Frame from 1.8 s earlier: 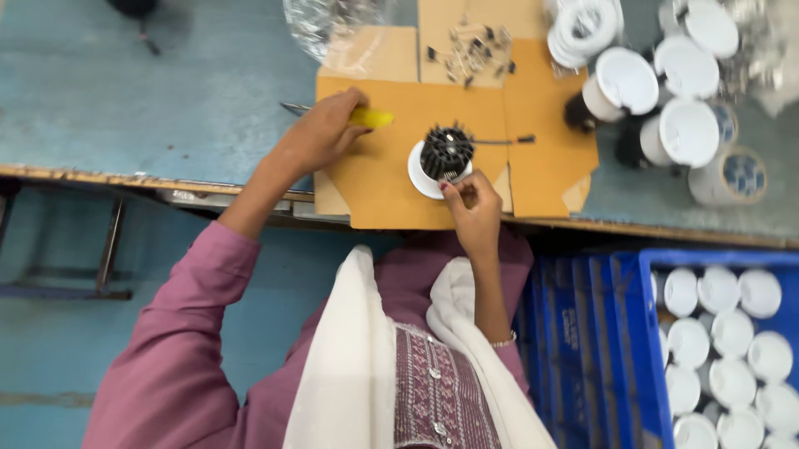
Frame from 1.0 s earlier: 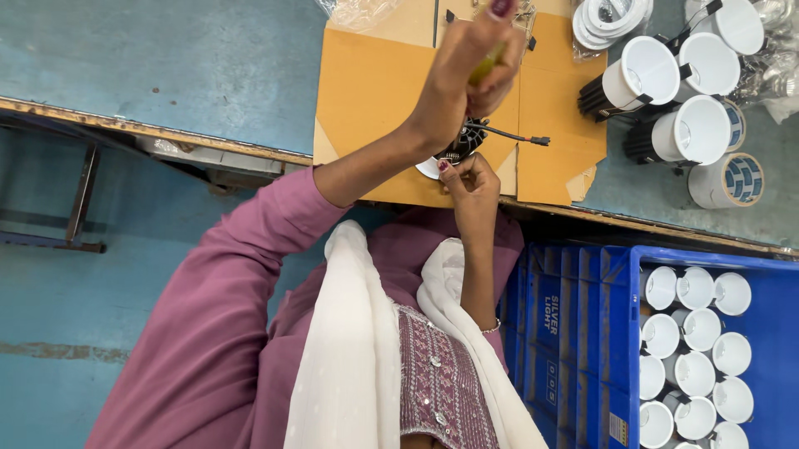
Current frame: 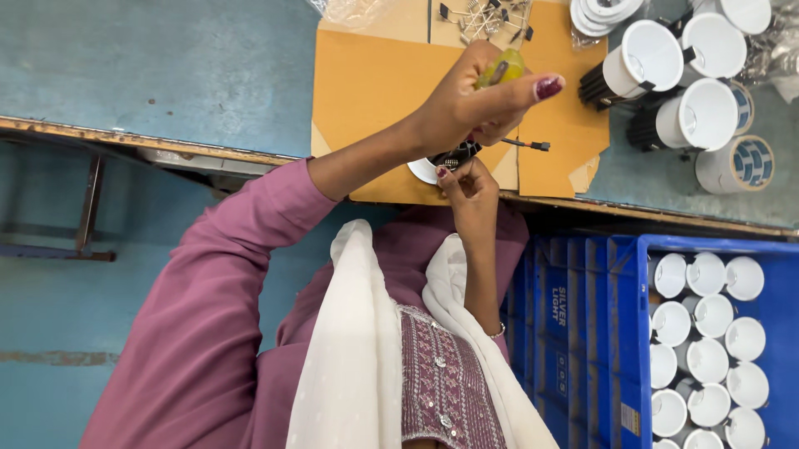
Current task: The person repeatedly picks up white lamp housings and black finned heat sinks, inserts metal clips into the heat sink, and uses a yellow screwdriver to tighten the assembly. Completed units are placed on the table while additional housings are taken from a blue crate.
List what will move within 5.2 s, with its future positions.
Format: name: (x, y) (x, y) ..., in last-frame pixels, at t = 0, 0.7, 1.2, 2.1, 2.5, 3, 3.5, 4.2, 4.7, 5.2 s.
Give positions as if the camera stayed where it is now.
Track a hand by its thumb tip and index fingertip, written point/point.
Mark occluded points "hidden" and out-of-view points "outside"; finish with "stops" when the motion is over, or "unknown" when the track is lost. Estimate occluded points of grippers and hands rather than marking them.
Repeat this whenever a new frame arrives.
yellow screwdriver: (497, 77) (512, 104) (519, 131) (557, 71) (551, 65) (524, 94) (408, 127) (376, 133) (390, 145) (484, 112)
white lamp with black heat sink: (443, 156) (438, 150) (441, 139) (463, 158) (470, 155) (478, 155) (556, 111) (599, 36) (576, 68) (576, 68)
left hand: (544, 86)/(486, 124) (564, 119)/(498, 141) (567, 155)/(495, 153) (601, 88)/(578, 102) (598, 75)/(545, 111) (584, 96)/(528, 128) (460, 146)/(430, 130) (437, 168)/(424, 135) (400, 116)/(398, 103) (208, 83)/(174, 60)
right hand: (441, 170)/(449, 180) (444, 173)/(450, 179) (442, 178)/(443, 179) (469, 171)/(458, 184) (469, 162)/(462, 179) (438, 160)/(495, 140) (582, 124)/(551, 100) (604, 43)/(575, 30) (505, 101)/(497, 101) (485, 122)/(487, 121)

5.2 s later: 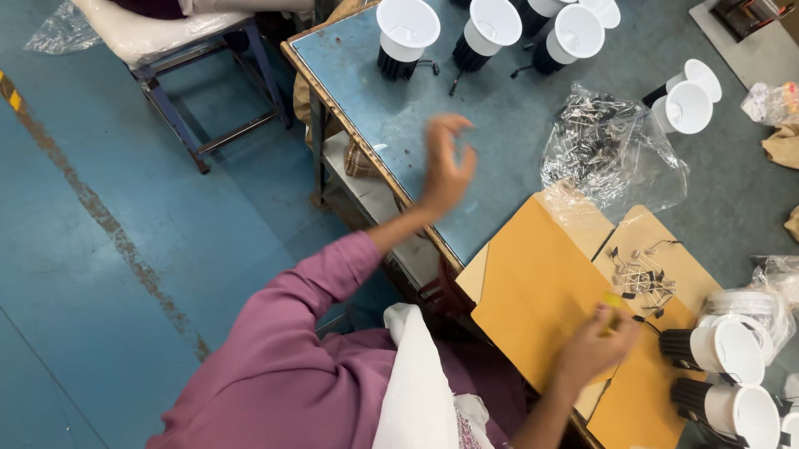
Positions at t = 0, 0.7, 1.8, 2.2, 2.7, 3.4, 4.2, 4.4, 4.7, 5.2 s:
yellow screwdriver: (612, 308) (659, 303) (655, 315) stops
white lamp with black heat sink: (404, 35) (395, 27) (510, 203) (557, 279) stops
metal spring clip: hidden hidden (659, 313) (631, 357) (645, 362) (562, 372) (556, 372) (556, 361) (578, 367) (562, 368)
left hand: (468, 148)/(468, 126) (409, 60)/(360, 13) (495, 235)/(510, 175) (544, 290)/(590, 262) (596, 369)/(616, 338) (580, 359)/(584, 353) (571, 374)/(583, 367) (578, 360)/(571, 352) stops
right hand: (600, 314)/(601, 314) (632, 307)/(662, 312) (651, 319)/(658, 315) (648, 360)/(673, 351) (617, 374)/(639, 368) (575, 372)/(571, 357) (551, 372)/(539, 360) (556, 364)/(552, 355) (574, 365)/(580, 360) (566, 372)/(570, 364)

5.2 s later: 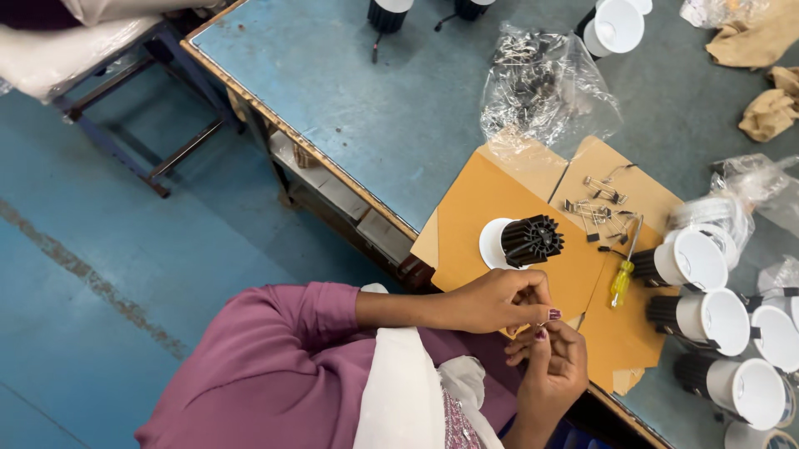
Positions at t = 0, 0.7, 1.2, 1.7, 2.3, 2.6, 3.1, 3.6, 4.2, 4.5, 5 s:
white lamp with black heat sink: (521, 242) (519, 260) (506, 255) (544, 250) (543, 259) (542, 261) (541, 266) (544, 269) (546, 269) (542, 270) (539, 270)
metal spring clip: (534, 329) (575, 340) (553, 325) (557, 310) (529, 281) (533, 285) (534, 290) (535, 281) (540, 284) (550, 283) (552, 279)
left hand: (549, 314)/(541, 311) (568, 276)/(603, 217) (520, 277)/(561, 244) (529, 260)/(555, 228) (530, 258)/(554, 240) (545, 252)/(555, 247) (548, 272)/(554, 262) stops
right hand: (540, 332)/(544, 324) (560, 344)/(552, 337) (539, 328)/(532, 320) (555, 318)/(539, 310) (541, 284)/(522, 281) (544, 285)/(523, 287) (536, 292)/(516, 291) (532, 292)/(517, 291) (536, 291)/(532, 292) (546, 293)/(565, 260) (542, 286)/(556, 258)

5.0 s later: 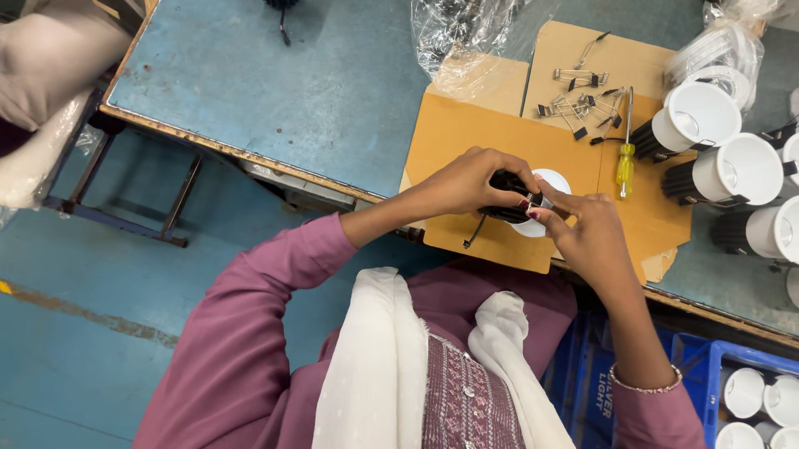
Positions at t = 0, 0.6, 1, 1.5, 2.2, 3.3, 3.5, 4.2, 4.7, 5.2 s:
yellow screwdriver: (627, 146) (627, 146) (627, 146) (623, 146) (680, 169) (596, 109) (598, 113) (594, 106) hidden hidden
white lamp with black heat sink: (527, 200) (530, 193) (551, 182) (530, 178) (530, 174) (539, 187) (527, 182) (529, 189) (532, 196) (531, 179)
metal spring clip: (539, 206) (552, 188) (551, 197) hidden hidden hidden hidden (536, 212) (545, 207) hidden
left hand: (523, 204)/(530, 191) (534, 192)/(545, 182) (544, 177)/(556, 176) (626, 217)/(655, 187) (703, 197)/(704, 170) (643, 99)/(614, 139) (659, 128)/(614, 155) (662, 108)/(610, 144) (643, 87)/(613, 126) (672, 110)/(659, 124)
right hand: (531, 218)/(537, 181) (553, 203)/(558, 179) (544, 203)/(562, 197) (524, 214)/(532, 213) (530, 216)/(532, 207) (533, 199)/(535, 209) (536, 201)/(538, 203) (551, 207)/(535, 218) (552, 201)/(544, 220) (525, 186)/(575, 174)

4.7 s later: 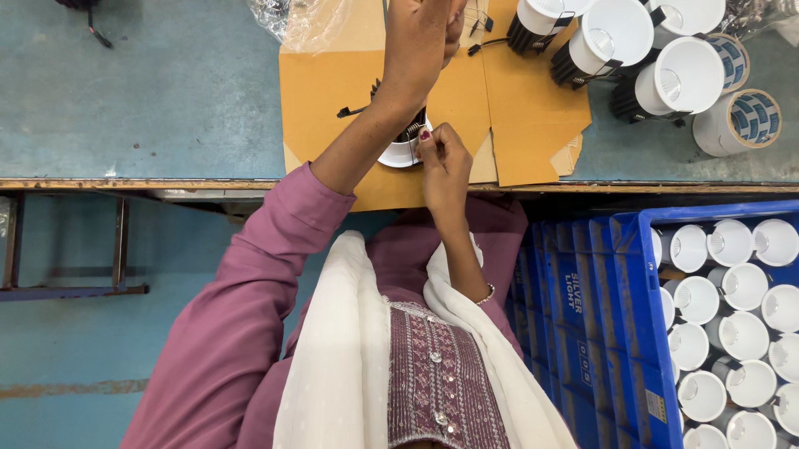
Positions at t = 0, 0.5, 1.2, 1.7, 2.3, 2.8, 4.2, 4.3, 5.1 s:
white lamp with black heat sink: (401, 131) (391, 113) (405, 125) (405, 125) (405, 125) (405, 125) (405, 125) (416, 127) (420, 129)
metal spring clip: hidden hidden (456, 18) (477, 20) (392, 95) (390, 161) (451, 184) (452, 180) (447, 185)
metal spring clip: hidden hidden hidden hidden (370, 88) (324, 133) (412, 74) stops
left hand: outside/(444, 27) outside/(456, 8) (351, 118)/(328, 99) (338, 109)/(329, 93) (356, 132)/(349, 86) (372, 186)/(371, 164) (400, 149)/(463, 81) (404, 134)/(477, 96) (416, 138)/(471, 107)
right hand: (424, 129)/(426, 152) (393, 122)/(436, 93) (458, 34)/(458, 25) outside (418, 91)/(404, 89) (402, 174)/(393, 173) (456, 192)/(440, 192) (460, 187)/(443, 190) (452, 193)/(442, 190)

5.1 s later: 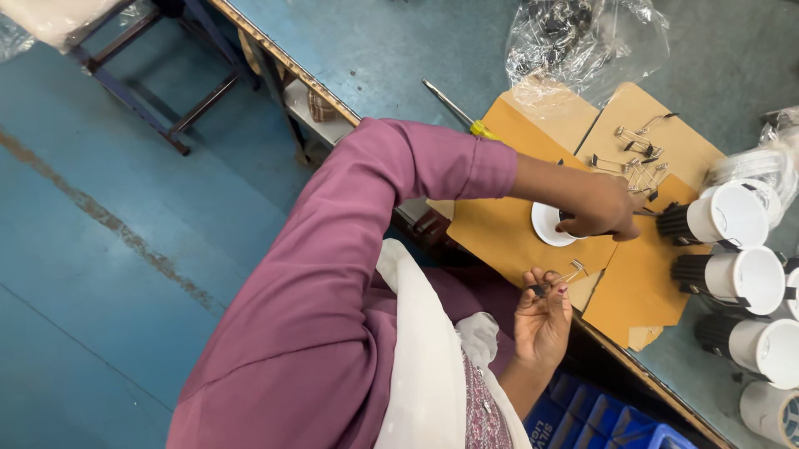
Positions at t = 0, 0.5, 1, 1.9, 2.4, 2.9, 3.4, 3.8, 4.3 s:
white lamp with black heat sink: (562, 221) (601, 215) (588, 226) (583, 232) (580, 232) (577, 230) (579, 235) (590, 237) (597, 244)
metal spring clip: (559, 278) (581, 267) (581, 250) (569, 258) (563, 250) (566, 247) (564, 250) (583, 255) (610, 262)
left hand: (556, 225)/(616, 236) (582, 225)/(610, 187) (560, 232)/(601, 212) (584, 235)/(591, 226) (582, 232)/(584, 224) (575, 229)/(580, 221) (572, 233)/(581, 223) (579, 244)/(591, 232) (586, 254)/(604, 242)
right hand: (559, 287)/(550, 278) (582, 276)/(567, 266) (584, 250)/(561, 249) (575, 257)/(550, 260) (565, 252)/(539, 253) (566, 252)/(547, 252) (560, 254)/(542, 253) (582, 265)/(594, 262) (601, 269)/(615, 231)

